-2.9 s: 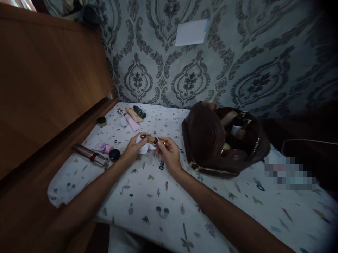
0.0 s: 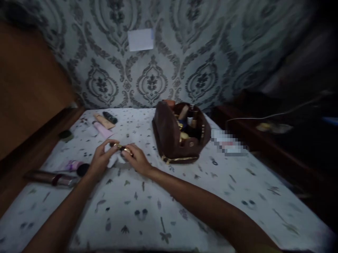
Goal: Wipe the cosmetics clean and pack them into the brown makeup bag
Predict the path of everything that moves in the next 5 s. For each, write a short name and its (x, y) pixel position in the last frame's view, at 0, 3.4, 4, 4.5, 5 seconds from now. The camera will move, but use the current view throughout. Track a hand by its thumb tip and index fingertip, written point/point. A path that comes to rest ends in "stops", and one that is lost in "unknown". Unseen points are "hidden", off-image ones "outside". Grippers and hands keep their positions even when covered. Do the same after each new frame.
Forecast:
small gold bottle: (123, 149) (122, 142) (227, 95) hidden hidden
white wipe: (115, 159) hidden (136, 164) (132, 163) hidden
right hand: (122, 152)/(121, 153) (123, 148)/(128, 149) (236, 101)/(234, 102) (183, 109)/(180, 110) (180, 117)/(175, 117)

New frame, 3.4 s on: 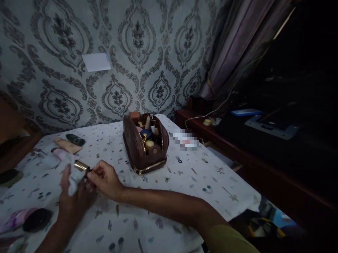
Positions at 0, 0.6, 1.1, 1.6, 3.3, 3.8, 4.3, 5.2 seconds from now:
small gold bottle: (83, 167) (159, 111) hidden hidden hidden hidden hidden hidden
white wipe: hidden (107, 185) (104, 184) hidden hidden (106, 180) (101, 177) (88, 170)
brown jar with black lid: (37, 220) (37, 220) (37, 220) (37, 220) (37, 220) (34, 219) (60, 181) (97, 173)
right hand: (83, 174)/(93, 172) (164, 116)/(167, 115) (142, 121)/(141, 122) (143, 127)/(139, 128) (42, 230)/(18, 229) (33, 231)/(30, 222) (45, 195)/(49, 178) (90, 177)/(90, 172)

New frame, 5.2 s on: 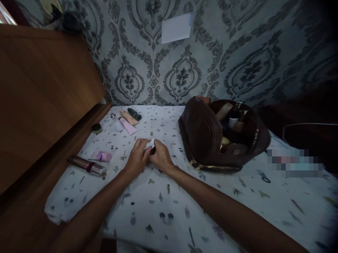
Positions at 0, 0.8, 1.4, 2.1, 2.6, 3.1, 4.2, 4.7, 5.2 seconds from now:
white wipe: (150, 144) (140, 147) (140, 143) (147, 143) (146, 145) (145, 146) (151, 148) (156, 152) (150, 155)
brown jar with black lid: (153, 150) (150, 145) (150, 142) (155, 143) (158, 142) (176, 125) (166, 160) stops
left hand: (149, 145)/(153, 142) (144, 139)/(144, 141) (142, 137)/(143, 137) (149, 146)/(151, 135) (150, 148)/(146, 136) (149, 149)/(145, 139) (155, 152)/(152, 147) (158, 153)/(156, 150) (156, 148)/(150, 154)
right hand: (148, 150)/(148, 147) (144, 148)/(147, 138) (149, 142)/(149, 139) (158, 134)/(150, 144) (160, 138)/(154, 141) (163, 136)/(167, 120) (155, 170)/(156, 153) (155, 169)/(157, 154) (157, 169)/(158, 152)

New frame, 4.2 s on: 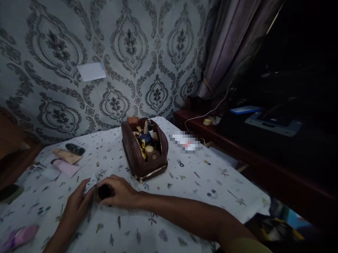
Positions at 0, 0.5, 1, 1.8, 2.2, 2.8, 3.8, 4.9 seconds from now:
white wipe: (90, 185) (95, 187) (90, 194) (95, 200) (96, 201) (97, 201) (91, 191) hidden
brown jar with black lid: (105, 192) (106, 190) (101, 192) (124, 109) (134, 123) hidden hidden hidden
left hand: (95, 187)/(94, 181) (95, 188)/(98, 184) (93, 183)/(92, 192) (96, 190)/(92, 201) (97, 189)/(94, 200) (99, 190)/(96, 199) (90, 184)/(96, 180) unknown
right hand: (96, 209)/(96, 188) (97, 207)/(98, 188) (95, 207)/(97, 186) (123, 118)/(120, 104) (138, 128)/(132, 122) (140, 133)/(136, 128) (87, 166)/(91, 167) (8, 206)/(1, 201)

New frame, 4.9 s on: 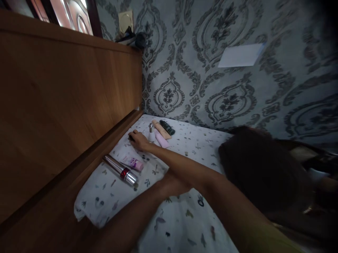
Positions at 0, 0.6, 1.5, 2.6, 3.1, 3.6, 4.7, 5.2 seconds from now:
white wipe: hidden (187, 168) (188, 172) (188, 179) (184, 176) (179, 172) (168, 156) (178, 159)
green jar with dark lid: (131, 137) (201, 158) (198, 169) (205, 178) (206, 177) (197, 175) (195, 177) (195, 177)
white tube with silver cap: (151, 134) (151, 134) (151, 134) (151, 134) (151, 134) (151, 134) (180, 141) (189, 159)
right hand: (131, 142)/(129, 136) (202, 160)/(201, 151) (197, 173)/(196, 162) (189, 179)/(194, 161) (190, 177)/(193, 160) (187, 174)/(187, 160) (191, 139)/(193, 144) (200, 159)/(200, 157)

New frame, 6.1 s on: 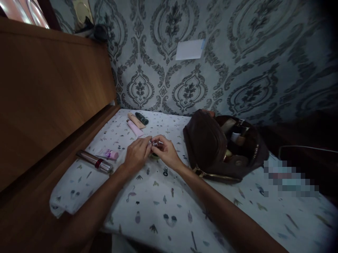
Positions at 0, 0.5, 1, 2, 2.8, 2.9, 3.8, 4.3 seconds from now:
white wipe: (136, 142) (135, 132) (142, 145) (149, 156) (149, 148) (151, 151) (232, 181) (229, 194)
white tube with silver cap: (153, 143) (148, 137) (145, 139) (154, 149) (163, 138) (164, 137) (246, 130) (267, 145)
left hand: (150, 144)/(152, 138) (138, 133)/(137, 127) (137, 134)/(148, 134) (153, 138)/(157, 153) (158, 143)/(156, 143) (156, 143)/(155, 144) (234, 186)/(231, 157) (219, 194)/(235, 175)
right hand: (149, 146)/(152, 142) (158, 136)/(162, 138) (147, 147)/(152, 143) (155, 138)/(152, 138) (154, 138)/(154, 139) (155, 139)/(154, 141) (264, 132)/(260, 131) (280, 138)/(283, 140)

